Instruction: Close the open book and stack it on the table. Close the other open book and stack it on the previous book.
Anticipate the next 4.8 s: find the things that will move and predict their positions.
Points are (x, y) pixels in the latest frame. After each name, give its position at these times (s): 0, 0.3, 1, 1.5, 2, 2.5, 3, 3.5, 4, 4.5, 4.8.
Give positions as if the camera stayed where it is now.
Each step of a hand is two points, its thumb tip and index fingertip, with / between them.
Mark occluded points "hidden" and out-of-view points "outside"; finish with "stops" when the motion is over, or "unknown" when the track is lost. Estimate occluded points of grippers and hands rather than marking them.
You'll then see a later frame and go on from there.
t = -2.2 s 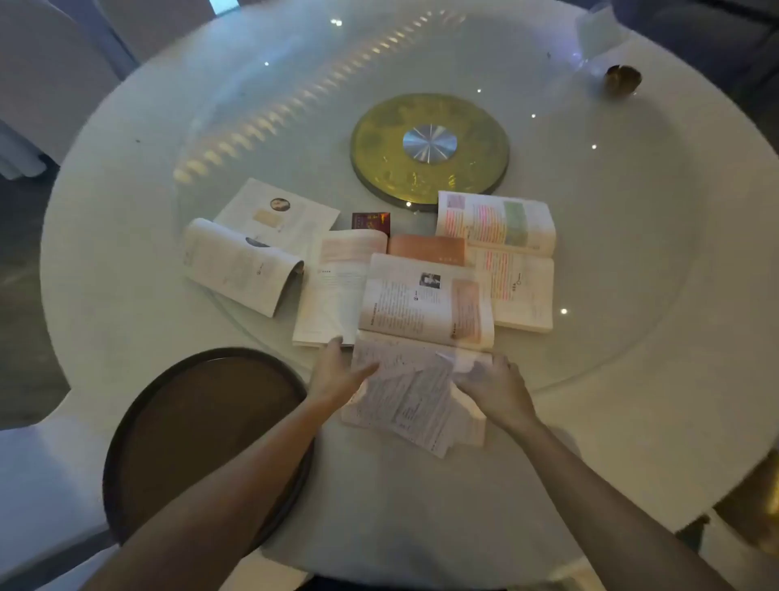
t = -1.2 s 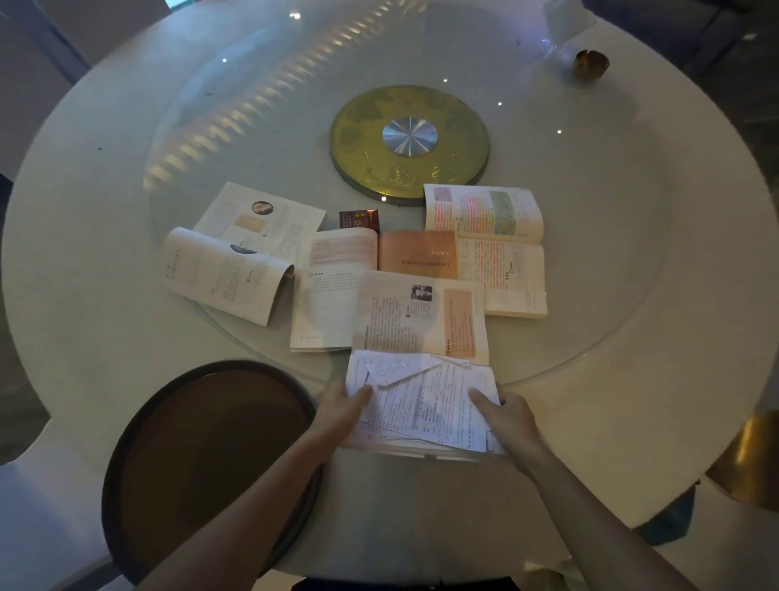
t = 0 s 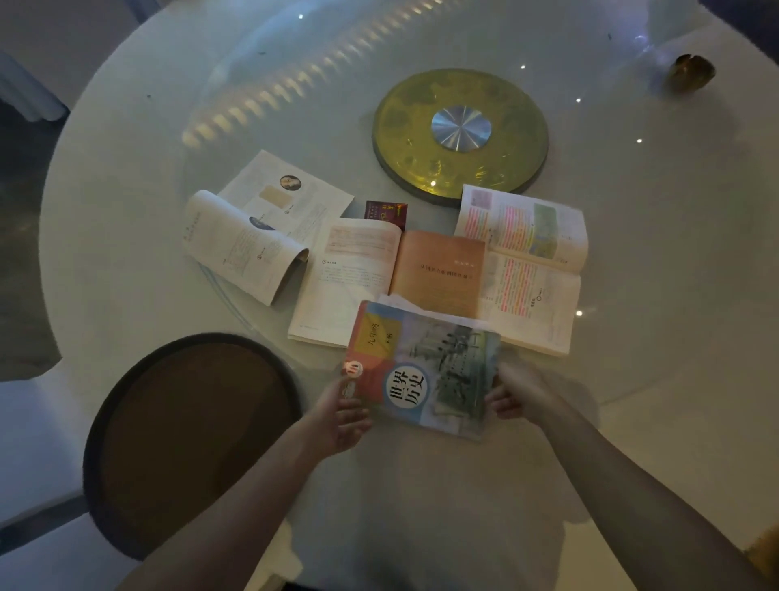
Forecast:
history textbook with warship cover: (421, 369) (413, 372) (413, 387) (441, 332) (444, 339) (442, 338) (435, 389) (437, 409) stops
history textbook with golden crowd cover: (389, 278) (389, 278) (389, 278) (389, 278) (389, 278) (389, 278) (389, 278) (389, 278) (390, 263) (388, 262) (386, 229)
left hand: (355, 378)/(366, 410) (396, 415)/(401, 428) (370, 410)/(377, 401) (387, 321)/(398, 315) (398, 339)/(409, 317) (399, 334)/(402, 324) (406, 389)/(408, 370) (366, 350)/(363, 366) (333, 295)/(295, 295) (328, 285)/(319, 295) (327, 248)/(321, 244)
right hand: (491, 358)/(485, 386) (461, 321)/(463, 314) (439, 350)/(446, 361) (475, 343)/(469, 308) (477, 358)/(472, 317) (470, 362)/(463, 339) (477, 400)/(472, 407) (485, 365)/(487, 362) (467, 284)/(469, 289) (463, 282)/(462, 278) (468, 242)/(462, 238)

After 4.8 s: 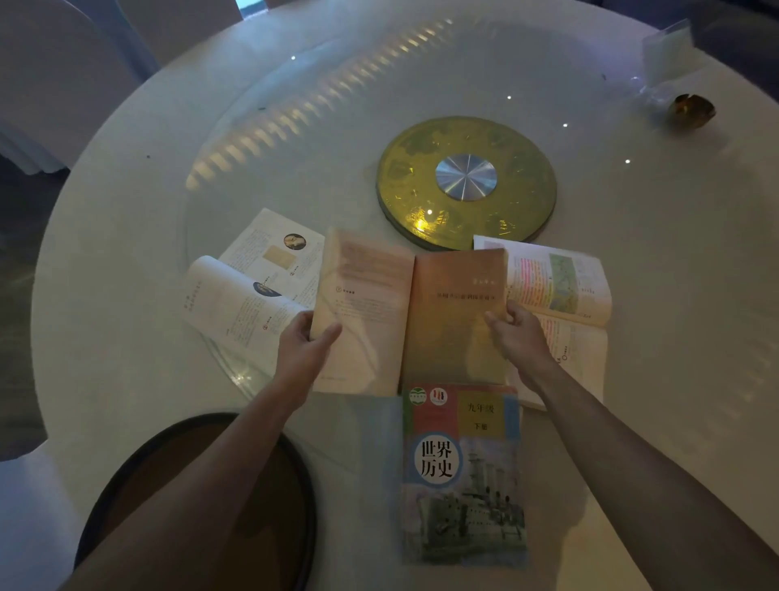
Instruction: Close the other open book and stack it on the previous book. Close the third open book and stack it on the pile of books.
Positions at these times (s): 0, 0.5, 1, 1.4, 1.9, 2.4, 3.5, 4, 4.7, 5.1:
history textbook with golden crowd cover: (409, 319) (426, 314) (466, 405) (478, 462) (468, 497) (461, 483) (427, 449) stops
history textbook with horse chariot cover: (555, 314) (555, 314) (555, 314) (555, 314) (555, 314) (555, 314) (532, 318) (542, 314) (546, 340) (579, 307)
left hand: (340, 324)/(333, 318) (371, 303)/(373, 292) (479, 419)/(473, 387) (408, 428)/(401, 426) (414, 492)/(398, 481) (414, 487)/(406, 461) (486, 300)/(464, 291) (470, 279)/(476, 297) (523, 280)/(519, 276) (543, 243)/(538, 220)
right hand: (489, 308)/(481, 302) (491, 277)/(478, 275) (477, 347)/(459, 351) (515, 417)/(498, 405) (506, 467)/(493, 460) (500, 468)/(494, 446) (584, 319)/(592, 322) (607, 331)/(603, 313) (579, 380)/(588, 342) (571, 365)/(602, 316)

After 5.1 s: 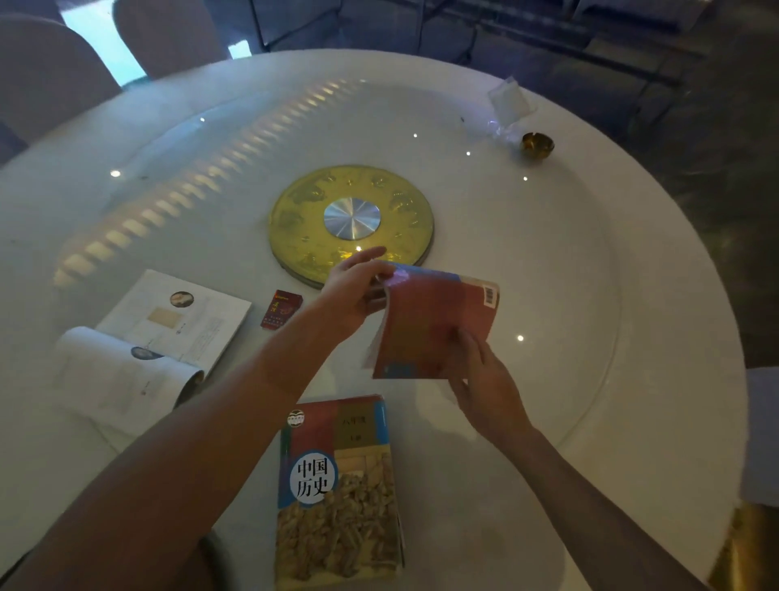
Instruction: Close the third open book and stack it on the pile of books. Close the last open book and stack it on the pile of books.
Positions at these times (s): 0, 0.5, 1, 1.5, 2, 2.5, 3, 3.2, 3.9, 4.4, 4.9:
history textbook with horse chariot cover: (432, 324) (346, 358) (320, 479) (333, 500) (335, 492) (335, 439) stops
beige book with pink and blue top: (148, 351) (148, 351) (148, 351) (148, 351) (148, 351) (148, 351) (148, 351) (153, 353) (160, 369) (194, 426) (199, 424)
left hand: (389, 274)/(386, 254) (274, 320)/(280, 314) (271, 450)/(271, 420) (282, 509)/(279, 489) (295, 500)/(292, 490) (311, 455)/(301, 442) (177, 407)/(158, 408) (129, 410)/(101, 421) (109, 442)/(121, 441) (157, 469)/(161, 468) (142, 454)/(156, 430)
right hand: (446, 376)/(463, 328) (395, 389)/(402, 354) (371, 453)/(359, 445) (384, 487)/(384, 498) (389, 487)/(388, 506) (385, 436)/(388, 455) (269, 390)/(278, 358) (210, 400)/(208, 358) (187, 400)/(180, 398) (190, 487)/(191, 493) (231, 439)/(265, 449)

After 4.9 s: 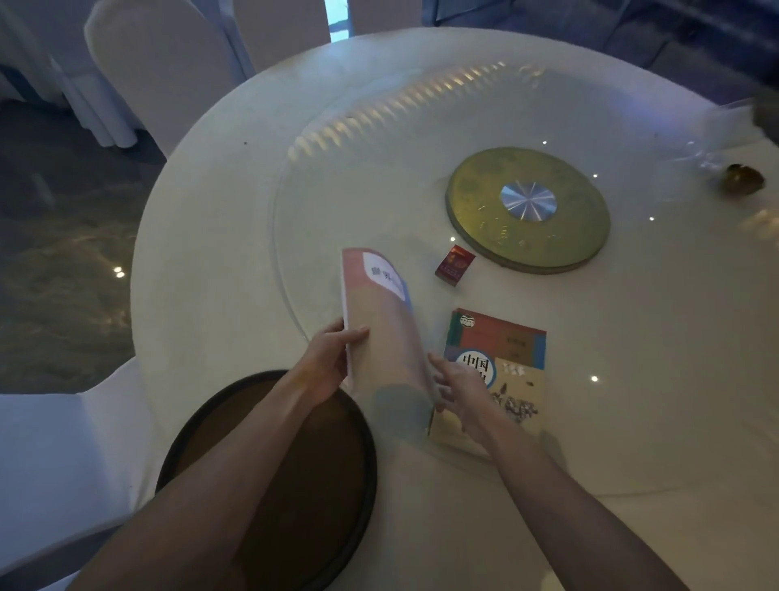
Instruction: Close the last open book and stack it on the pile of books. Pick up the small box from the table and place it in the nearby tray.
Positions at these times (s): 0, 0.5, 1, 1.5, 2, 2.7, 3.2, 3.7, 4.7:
beige book with pink and blue top: (385, 331) (482, 353) (494, 385) (493, 385) (499, 381) (509, 380) stops
small red box: (455, 264) (455, 264) (455, 264) (455, 264) (455, 264) (455, 264) (455, 264) (459, 267) (337, 378)
left hand: (369, 335)/(372, 321) (456, 354)/(453, 335) (458, 390)/(452, 377) (457, 393)/(455, 389) (463, 390)/(464, 380) (473, 439)/(462, 373) (476, 431)/(462, 356) (446, 261)/(438, 260) (317, 388)/(315, 378)
right hand: (425, 351)/(431, 372) (521, 377)/(512, 373) (534, 415)/(538, 410) (539, 409)/(536, 427) (544, 405)/(544, 423) (514, 321)/(511, 323) (509, 298)/(508, 297) (474, 276)/(468, 265) (342, 378)/(352, 373)

